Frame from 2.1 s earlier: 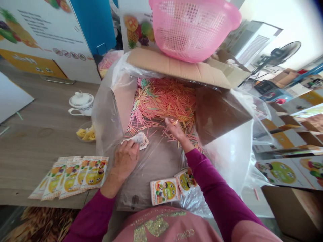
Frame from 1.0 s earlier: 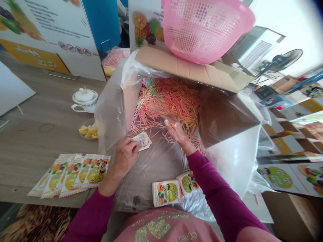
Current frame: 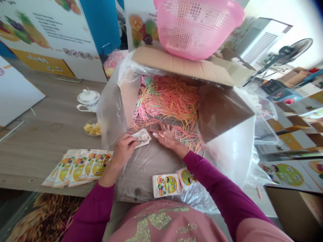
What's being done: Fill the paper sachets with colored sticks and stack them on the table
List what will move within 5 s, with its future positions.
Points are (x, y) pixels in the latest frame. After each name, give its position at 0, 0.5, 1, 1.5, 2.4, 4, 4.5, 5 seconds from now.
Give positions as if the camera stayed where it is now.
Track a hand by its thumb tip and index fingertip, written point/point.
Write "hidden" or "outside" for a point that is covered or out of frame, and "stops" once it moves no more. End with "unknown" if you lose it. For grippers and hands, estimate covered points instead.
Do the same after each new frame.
fruit-print paper sachet: (141, 138) (154, 136) (158, 137) (160, 135) (160, 138) (95, 167) stops
bunch of colored sticks: (161, 135) (175, 128) (172, 131) (165, 134) hidden hidden hidden hidden
left hand: (138, 141)/(138, 142) (155, 140)/(153, 140) (163, 140)/(160, 140) (167, 139)/(163, 138) (165, 137)/(163, 138) (127, 142)/(133, 133) (119, 133)/(123, 121) (121, 133)/(124, 121)
right hand: (152, 133)/(150, 131) (169, 120)/(152, 116) (162, 126)/(149, 127) (163, 124)/(151, 120) (170, 128)/(164, 113) (131, 130)/(131, 129) (129, 133)/(127, 131) (146, 124)/(144, 125)

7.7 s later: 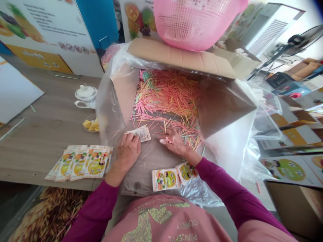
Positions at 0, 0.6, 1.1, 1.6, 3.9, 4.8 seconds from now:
fruit-print paper sachet: (139, 134) (140, 134) (143, 131) (156, 135) (97, 160) (97, 160)
bunch of colored sticks: (169, 140) (171, 136) (185, 127) (173, 128) hidden hidden
left hand: (138, 140)/(139, 140) (138, 139)/(139, 140) (142, 136)/(142, 135) (161, 139)/(158, 137) (139, 142)/(144, 138) (140, 140)/(144, 138)
right hand: (160, 140)/(158, 138) (161, 136)/(157, 131) (177, 120)/(159, 113) (163, 123)/(148, 120) (159, 133)/(156, 127) (159, 128)/(165, 116)

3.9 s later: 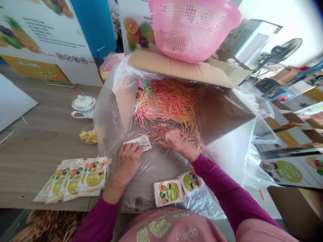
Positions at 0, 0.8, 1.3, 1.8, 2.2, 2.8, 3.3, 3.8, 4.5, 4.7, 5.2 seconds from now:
fruit-print paper sachet: (139, 143) (139, 143) (142, 143) (145, 144) (142, 143) (139, 144) (139, 145) (139, 143) (153, 146) (153, 148) (156, 151)
bunch of colored sticks: hidden hidden hidden (170, 125) (168, 124) (170, 129) (167, 134) (170, 130) (172, 135) (169, 138) (160, 146)
left hand: (139, 151)/(144, 148) (140, 150)/(144, 147) (140, 148)/(141, 150) (141, 148)/(142, 148) (139, 147)/(139, 150) (136, 149)/(139, 150) (135, 146)/(135, 149) (136, 147)/(137, 148) (155, 149)/(153, 149) (156, 149)/(155, 149) (164, 155)/(161, 147)
right hand: (159, 141)/(156, 135) (159, 136)/(165, 124) (164, 129)/(161, 125) (169, 126)/(168, 121) (171, 125)/(169, 126) (159, 129)/(161, 134) (160, 134)/(157, 133) (161, 127)/(153, 125) (166, 127)/(149, 133) (162, 133)/(147, 137) (158, 134)/(147, 137)

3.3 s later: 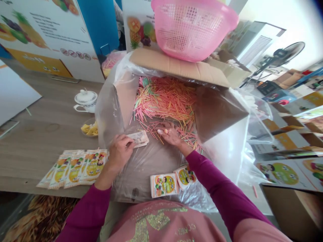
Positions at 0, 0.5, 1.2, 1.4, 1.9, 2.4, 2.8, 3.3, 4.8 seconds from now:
fruit-print paper sachet: (137, 139) (137, 138) (151, 140) (151, 141) (154, 144) (144, 155) (130, 156) (94, 166) (95, 167)
fruit-print paper sachet: hidden hidden (133, 131) (133, 131) (133, 131) (133, 131) (133, 131) (133, 131) (156, 157)
bunch of colored sticks: (166, 131) (169, 127) (169, 129) (166, 133) (157, 140) (148, 151) hidden hidden hidden
left hand: (133, 141)/(134, 144) (135, 142)/(136, 143) (153, 143)/(151, 143) (154, 144)/(153, 143) (161, 149)/(158, 142) (144, 157)/(147, 153) (134, 157)/(135, 155) (97, 168)/(97, 160) (154, 161)/(156, 163)
right hand: (159, 130)/(156, 130) (160, 123)/(152, 121) (164, 121)/(148, 127) (159, 127)/(145, 131) (156, 128)/(146, 131) (153, 125)/(149, 122) (134, 150)/(132, 147) (145, 150)/(142, 153) (170, 128)/(166, 126)

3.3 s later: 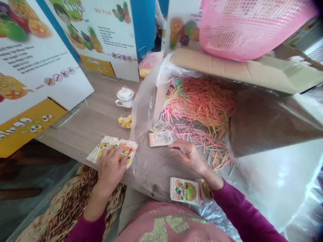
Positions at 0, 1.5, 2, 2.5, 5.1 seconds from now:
fruit-print paper sachet: (160, 129) (180, 159) (177, 154) (177, 151) (182, 153)
bunch of colored sticks: hidden hidden (208, 123) (205, 131) (213, 131)
left hand: (127, 155)/(127, 148) (176, 162)/(178, 165) (175, 157)/(176, 160) (175, 156)/(175, 157) (182, 157)/(179, 156)
right hand: (171, 150)/(167, 151) (195, 131)/(191, 128) (205, 120)/(203, 122) (195, 129)/(191, 129) (204, 123)/(196, 121)

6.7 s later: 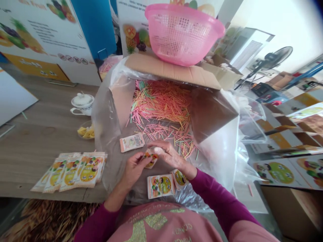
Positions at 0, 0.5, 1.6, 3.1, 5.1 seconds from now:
fruit-print paper sachet: (150, 159) (100, 165) (100, 168) stops
left hand: (154, 157)/(152, 157) (99, 167)/(98, 161) (138, 144)/(139, 144) (135, 144)/(136, 147) (133, 143)/(133, 145)
right hand: (151, 151)/(145, 147) (162, 126)/(165, 126) (167, 132)/(171, 128) unknown

